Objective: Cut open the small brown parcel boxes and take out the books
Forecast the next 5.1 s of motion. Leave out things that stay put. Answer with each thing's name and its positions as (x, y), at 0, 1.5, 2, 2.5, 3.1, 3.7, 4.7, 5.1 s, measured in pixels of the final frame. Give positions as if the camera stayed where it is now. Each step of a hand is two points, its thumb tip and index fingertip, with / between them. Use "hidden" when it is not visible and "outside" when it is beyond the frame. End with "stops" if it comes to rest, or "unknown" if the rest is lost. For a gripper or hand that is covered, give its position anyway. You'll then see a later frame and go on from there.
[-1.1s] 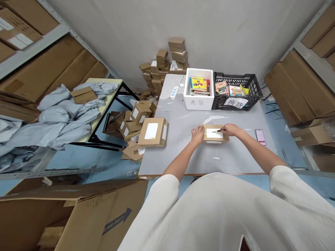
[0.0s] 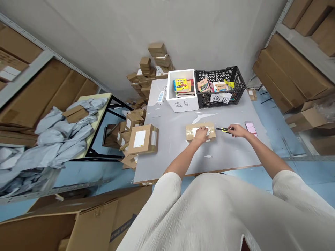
left hand: (208, 139)/(208, 132) (208, 141)/(209, 132) (208, 142)/(209, 133) (208, 141)/(210, 132) (208, 141)/(210, 133) (210, 136)/(210, 130) (209, 133)/(211, 125) (208, 134)/(210, 124)

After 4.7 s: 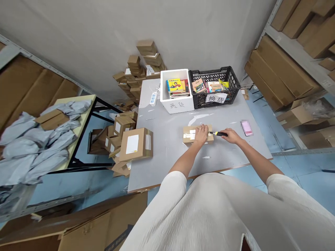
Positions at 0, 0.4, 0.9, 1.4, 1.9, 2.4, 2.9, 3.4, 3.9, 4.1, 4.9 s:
small brown cardboard parcel box: (198, 134) (198, 134) (198, 135) (199, 135) (195, 134) (194, 136) (190, 139) stops
black and yellow utility knife: (219, 133) (221, 133) (218, 128) (202, 126) (203, 132) (207, 127) (206, 133) (213, 132) (211, 132) (210, 134) (214, 133)
left hand: (207, 134)/(208, 125) (206, 134)/(207, 125) (204, 137)/(203, 130) (194, 141)/(194, 137) (194, 136)/(189, 131) (202, 146)/(198, 130) (200, 145)/(199, 136) (200, 147)/(201, 137) (200, 147)/(202, 137) (200, 147)/(202, 137) (197, 137)/(199, 131)
right hand: (222, 136)/(219, 132) (223, 135)/(220, 131) (219, 131)/(218, 128) (204, 130)/(204, 128) (204, 135)/(204, 134) (207, 130)/(208, 128) (206, 134)/(207, 134) (214, 135)/(214, 134) (213, 133)/(211, 133) (212, 135)/(212, 136) (216, 135)/(214, 135)

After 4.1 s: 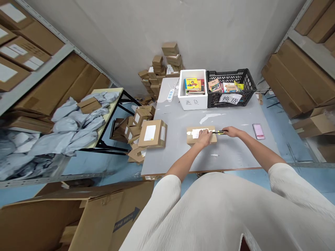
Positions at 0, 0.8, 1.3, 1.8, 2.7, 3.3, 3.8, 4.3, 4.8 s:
small brown cardboard parcel box: (201, 135) (201, 134) (201, 134) (201, 135) (202, 134) (209, 135) stops
black and yellow utility knife: (221, 132) (224, 131) (223, 134) (227, 129) (217, 128) (224, 126) (226, 129) (235, 138) hidden
left hand: (209, 143)/(212, 134) (208, 133)/(210, 128) (208, 132)/(211, 125) (208, 132)/(210, 126) (198, 142)/(194, 131) (200, 134)/(196, 124) (200, 139)/(198, 130) (199, 139)/(197, 131) (199, 139)/(195, 129)
right hand: (223, 133)/(222, 134) (226, 133)/(224, 134) (224, 136)/(221, 132) (229, 133)/(228, 128) (217, 132)/(218, 131) (223, 130)/(225, 129) (226, 134)/(228, 133) (234, 141)/(236, 140) (228, 136)/(226, 135)

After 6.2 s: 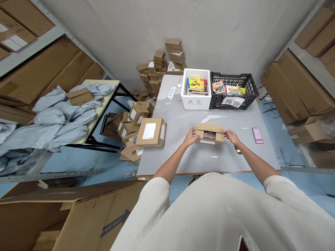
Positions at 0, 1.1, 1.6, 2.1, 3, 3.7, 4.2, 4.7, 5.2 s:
small brown cardboard parcel box: (210, 134) (209, 134) (209, 134) (211, 134) (210, 133) (210, 134) (209, 130) (209, 122) (209, 122)
translucent white wrapping sheet: hidden (210, 134) (210, 134) (210, 134) (209, 134) (211, 133) (214, 124) (211, 146) (211, 151)
left hand: (200, 136)/(195, 127) (201, 143)/(205, 131) (201, 141)/(198, 124) (201, 140)/(201, 124) (201, 143)/(200, 124) (200, 143)/(200, 124) (201, 141)/(199, 124) (203, 133)/(198, 119) (199, 134)/(198, 123)
right hand: (225, 129)/(224, 134) (212, 131)/(218, 125) (219, 129)/(219, 125) (229, 131)/(231, 124) (207, 138)/(204, 139) (206, 137)/(206, 138) (218, 120)/(217, 120) (214, 139)/(215, 139) (219, 144)/(220, 140)

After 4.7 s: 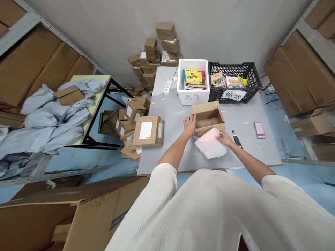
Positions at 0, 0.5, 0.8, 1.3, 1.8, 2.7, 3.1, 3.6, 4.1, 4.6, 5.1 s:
small brown cardboard parcel box: (208, 119) (209, 119) (207, 118) (208, 116) (194, 110) stops
left hand: (202, 130)/(197, 115) (198, 131)/(196, 120) (194, 133)/(187, 122) (202, 128)/(201, 123) (187, 120)/(185, 112) (200, 138)/(200, 136) (205, 148)/(205, 145) (205, 148)/(206, 144) (210, 152)/(209, 145) (200, 145)/(203, 140) (191, 139)/(195, 134)
right hand: (214, 137)/(215, 136) (219, 140)/(220, 136) (224, 127)/(226, 119) (220, 125)/(218, 120) (206, 118)/(207, 112) (217, 137)/(216, 136) (213, 147)/(213, 146) (215, 143)/(214, 139) (214, 144)/(214, 140) (208, 144)/(206, 138) (200, 147)/(196, 147)

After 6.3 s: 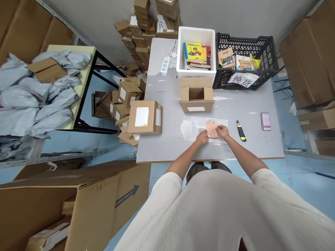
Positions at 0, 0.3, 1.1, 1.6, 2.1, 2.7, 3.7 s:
translucent white wrapping sheet: (200, 130) (203, 130) (195, 136) (204, 133) (200, 110) (201, 77) (196, 96)
left hand: (207, 137)/(208, 133) (205, 135)/(202, 130) (193, 130)/(195, 128) (198, 126)/(199, 125) (199, 116)/(201, 112) (197, 88)/(201, 79) (189, 97)/(194, 93)
right hand: (216, 129)/(216, 128) (219, 124)/(218, 124) (219, 130)/(221, 130) (204, 126)/(205, 127) (203, 117)/(204, 115) (204, 86)/(203, 84) (201, 97)/(197, 96)

